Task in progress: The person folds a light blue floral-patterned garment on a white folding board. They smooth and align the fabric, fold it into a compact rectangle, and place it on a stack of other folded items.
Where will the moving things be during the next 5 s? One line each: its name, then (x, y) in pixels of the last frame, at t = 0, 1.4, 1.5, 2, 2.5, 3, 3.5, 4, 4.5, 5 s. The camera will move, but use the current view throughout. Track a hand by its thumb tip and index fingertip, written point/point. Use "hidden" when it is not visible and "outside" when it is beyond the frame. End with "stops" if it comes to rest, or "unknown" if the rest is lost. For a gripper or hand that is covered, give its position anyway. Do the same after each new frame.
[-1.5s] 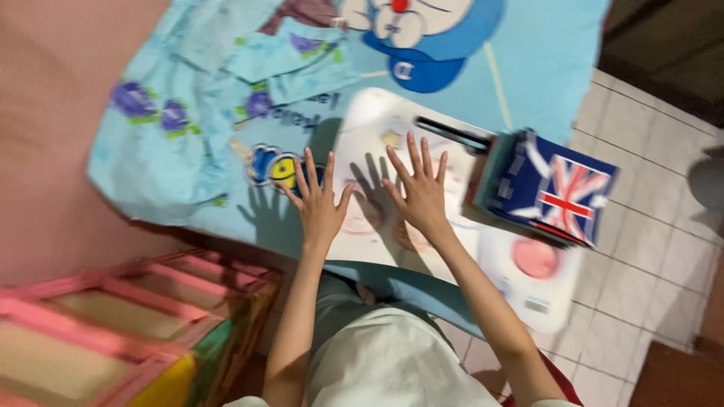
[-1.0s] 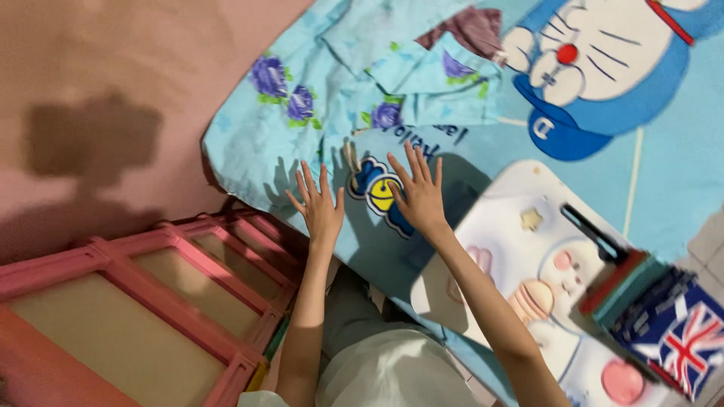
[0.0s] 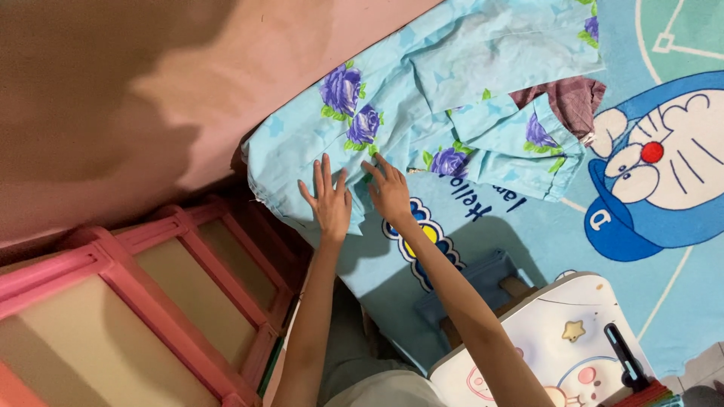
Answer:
light blue floral garment: (419, 90) (417, 148) (417, 161) (441, 208) (481, 255) (531, 322) outside outside outside outside
left hand: (344, 188)/(344, 172) (359, 245)/(365, 226) (365, 251)/(370, 234) (389, 287)/(398, 271) (402, 322)/(415, 308) (432, 373)/(456, 363) outside outside outside/(413, 406) (375, 352)/(371, 329)
right hand: (371, 186)/(363, 162) (455, 167)/(419, 162) (434, 170)/(417, 172) (448, 211)/(444, 207) (482, 240)/(465, 232) (534, 270)/(532, 257) (540, 371)/(546, 361) outside outside outside

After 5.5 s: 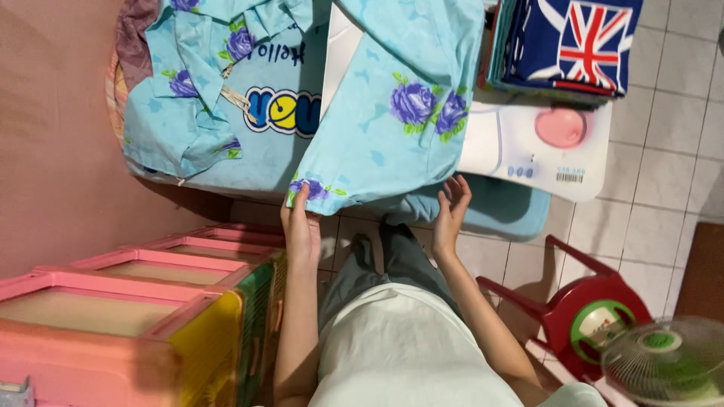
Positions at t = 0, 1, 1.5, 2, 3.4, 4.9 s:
light blue floral garment: (396, 96) (387, 151) (382, 156) (382, 153) (377, 63) (384, 159)
left hand: (307, 186)/(304, 181) (321, 248)/(323, 242) (316, 268)/(323, 287) (295, 248)/(307, 257) (295, 129)/(300, 136) (297, 244)/(299, 245)
right hand: (442, 193)/(461, 176) (448, 200)/(426, 196) (433, 247)/(430, 244) (459, 251)/(453, 241) (455, 126)/(446, 105) (447, 274)/(440, 253)

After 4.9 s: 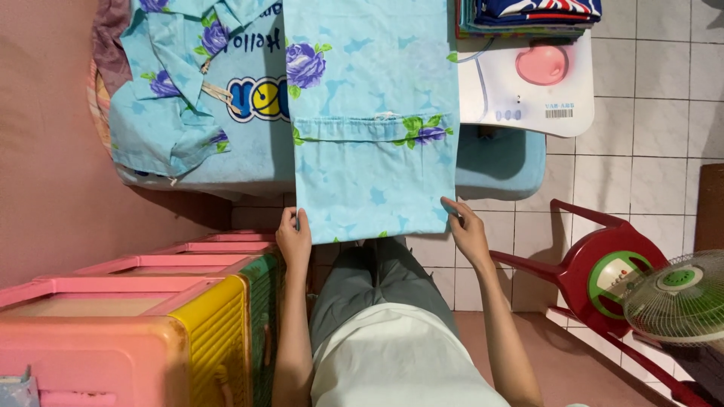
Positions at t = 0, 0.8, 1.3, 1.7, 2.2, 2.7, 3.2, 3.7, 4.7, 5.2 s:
light blue floral garment: (373, 113) (370, 100) (367, 97) (368, 104) (375, 77) (370, 36) outside (370, 26) (363, 35) (373, 50)
left hand: (299, 212)/(302, 215) (314, 160)/(300, 154) (320, 171)/(323, 165) (306, 193)/(308, 189) (297, 140)/(300, 133) outside outside outside (299, 11)/(284, 31) (296, 96)/(290, 101)
right hand: (452, 219)/(442, 200) (418, 174)/(418, 155) (348, 171)/(337, 150) (414, 169)/(411, 160) (479, 127)/(469, 123) outside outside outside (431, 39)/(434, 22) (456, 88)/(465, 74)

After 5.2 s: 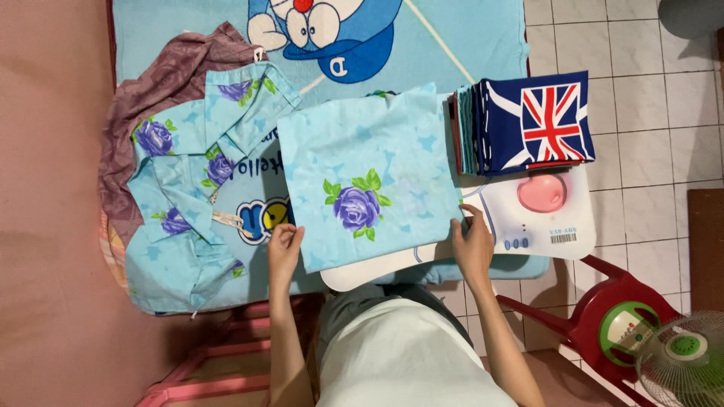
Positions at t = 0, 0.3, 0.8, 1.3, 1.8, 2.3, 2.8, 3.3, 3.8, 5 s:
light blue floral garment: (371, 183) (368, 186) (365, 188) (369, 188) (365, 180) (370, 194) (368, 200) (368, 214) (365, 218) (359, 214)
left hand: (301, 228)/(295, 232) (311, 260)/(306, 257) (313, 256)/(303, 249) (324, 266)/(311, 248) (312, 245)/(311, 246) (323, 267)/(320, 279) (315, 281)/(313, 278) (315, 302)/(310, 299) (320, 310)/(316, 309) (288, 192)/(270, 184)
right hand: (455, 222)/(462, 207) (455, 235)/(459, 232) (454, 214)/(453, 220) (466, 207)/(456, 219) (462, 214)/(451, 214) (467, 225)/(460, 231) (457, 246)/(453, 247) (457, 274)/(455, 287) (453, 285)/(450, 289) (407, 203)/(401, 194)

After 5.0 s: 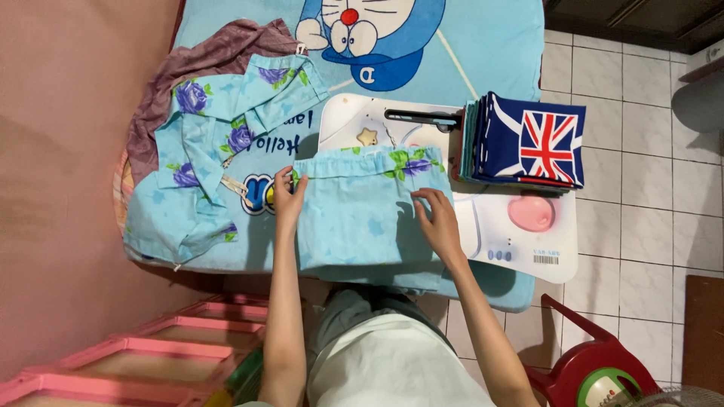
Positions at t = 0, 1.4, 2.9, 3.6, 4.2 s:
left hand: (307, 177)/(292, 167) (312, 177)/(307, 160) (290, 191)/(280, 177) (312, 264)/(313, 245) (310, 242)/(312, 233)
right hand: (415, 204)/(411, 195) (428, 169)/(419, 150) (420, 166)/(424, 142) (386, 242)/(385, 211) (435, 218)/(425, 205)

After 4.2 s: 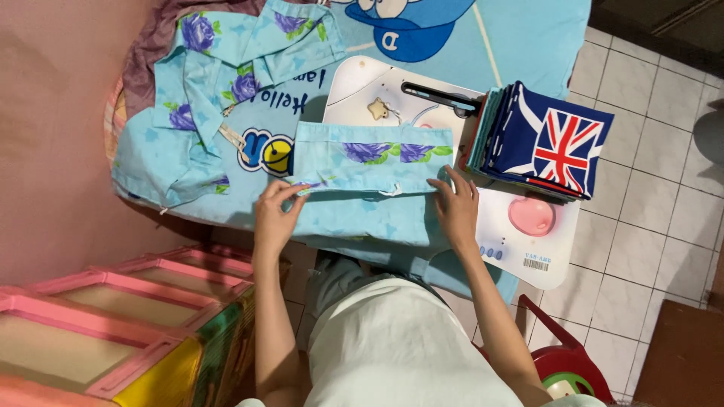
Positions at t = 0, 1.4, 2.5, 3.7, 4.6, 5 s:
light blue floral garment: (371, 183) (368, 179) (387, 199) (426, 286) (424, 238) (415, 199)
left hand: (306, 197)/(309, 187) (301, 132)/(290, 150) (315, 160)/(307, 148) (340, 248)/(328, 247) (343, 187)/(330, 181) (335, 147)/(330, 136)
right hand: (435, 197)/(428, 182) (445, 151)/(444, 149) (482, 198)/(480, 196) (521, 294)/(519, 286) (532, 230)/(529, 226) (521, 184)/(519, 178)

